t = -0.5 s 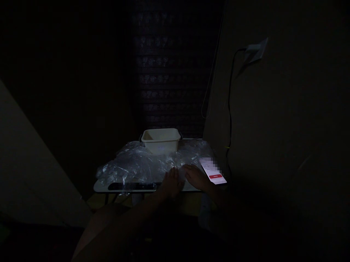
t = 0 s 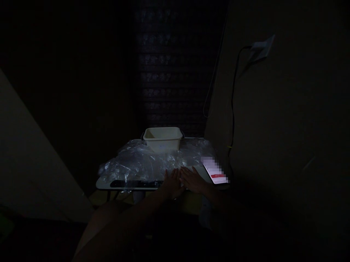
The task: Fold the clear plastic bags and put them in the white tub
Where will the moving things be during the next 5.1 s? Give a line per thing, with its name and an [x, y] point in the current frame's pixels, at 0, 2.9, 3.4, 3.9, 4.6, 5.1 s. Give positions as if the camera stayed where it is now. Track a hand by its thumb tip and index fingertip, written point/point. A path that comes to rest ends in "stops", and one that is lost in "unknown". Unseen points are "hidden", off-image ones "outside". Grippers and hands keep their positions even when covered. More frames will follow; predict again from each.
small folded clear plastic bag: [181, 181] hidden hidden hidden [184, 175] [184, 175]
left hand: [187, 186]/[183, 173] [172, 154]/[174, 148] [174, 156]/[175, 154] [178, 152]/[177, 152] [169, 161]/[167, 163] [174, 163]/[172, 164]

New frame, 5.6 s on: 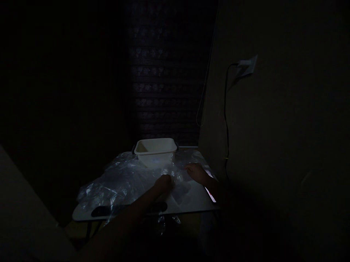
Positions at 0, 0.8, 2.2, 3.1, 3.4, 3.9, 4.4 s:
small folded clear plastic bag: [181, 192] [184, 194] [180, 178] [179, 169] [176, 167] [167, 163] [161, 164]
left hand: [172, 185]/[170, 185] [177, 190]/[175, 190] [177, 169]/[175, 172] [172, 166]/[172, 169] [169, 168]/[167, 169] [160, 164]/[161, 163] [157, 164]/[156, 165]
right hand: [188, 170]/[184, 171] [192, 171]/[187, 172] [180, 171]/[180, 173] [183, 164]/[183, 167] [179, 163]/[178, 164] [168, 163]/[168, 153] [163, 163]/[164, 164]

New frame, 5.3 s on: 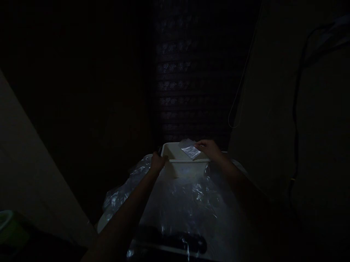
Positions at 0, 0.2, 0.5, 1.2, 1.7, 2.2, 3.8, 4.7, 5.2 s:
small folded clear plastic bag: [190, 149] [187, 150] [184, 152] [179, 172] hidden hidden hidden hidden hidden
clear plastic bag with handles: [183, 207] [183, 207] [183, 207] [183, 207] [183, 207] [183, 207] [196, 205] [188, 204] [196, 208]
left hand: [166, 155]/[160, 152] [166, 158]/[162, 152] [164, 165]/[163, 155] [164, 176]/[165, 163] [166, 164]/[166, 154] [166, 151]/[166, 148] unknown
right hand: [195, 146]/[194, 147] [192, 146]/[190, 147] [189, 148]/[186, 148] [177, 166]/[175, 165] [189, 150]/[184, 149] [212, 147]/[207, 145] [220, 220]/[221, 220] [213, 200]/[212, 201] [219, 191]/[218, 192]

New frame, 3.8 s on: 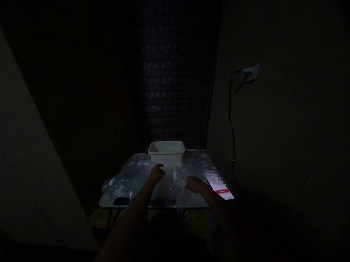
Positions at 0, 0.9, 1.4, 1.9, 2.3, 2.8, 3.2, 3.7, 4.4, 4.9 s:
clear plastic bag with handles: [174, 186] [166, 183] [171, 184] [172, 184] [172, 185] [174, 185] [176, 179] [173, 184] [168, 183] [168, 185]
right hand: [187, 189]/[188, 190] [182, 175]/[181, 176] [184, 168]/[184, 170] [186, 170]/[185, 171] [187, 173]/[186, 175] [186, 179]/[186, 178] [194, 162]/[192, 163] [178, 162]/[176, 161] [183, 183]/[185, 187] [183, 186]/[185, 189]

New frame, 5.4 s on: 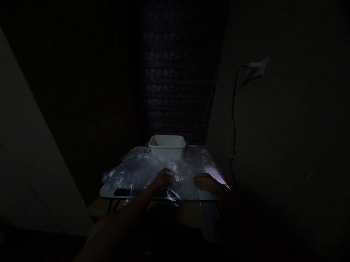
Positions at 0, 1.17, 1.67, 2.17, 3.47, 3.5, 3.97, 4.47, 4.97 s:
left hand: [171, 174]/[171, 171] [183, 187]/[186, 184] unknown

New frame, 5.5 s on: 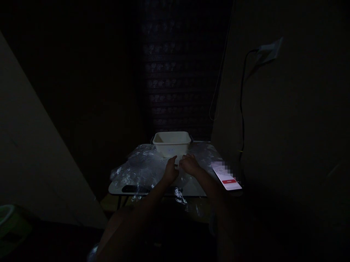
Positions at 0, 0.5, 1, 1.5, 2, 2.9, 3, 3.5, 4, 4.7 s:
clear plastic bag with handles: [182, 178] [183, 179] [182, 179] [181, 179] [183, 176] [193, 172] [194, 172] stops
left hand: [176, 172]/[177, 156] [175, 172]/[177, 158] [174, 172]/[174, 165] [171, 173]/[172, 168] [166, 171]/[173, 167] [182, 179]/[182, 181] [184, 179]/[184, 182] [185, 186]/[185, 181] [185, 177]/[187, 173] [202, 188]/[199, 176]
right hand: [181, 165]/[180, 166] [181, 166]/[181, 167] [181, 164]/[180, 165] [192, 172]/[183, 169] [195, 202]/[189, 194] [207, 179]/[207, 181] [208, 179]/[209, 181] [210, 180]/[211, 182] [209, 179]/[208, 183] [198, 185]/[194, 176]

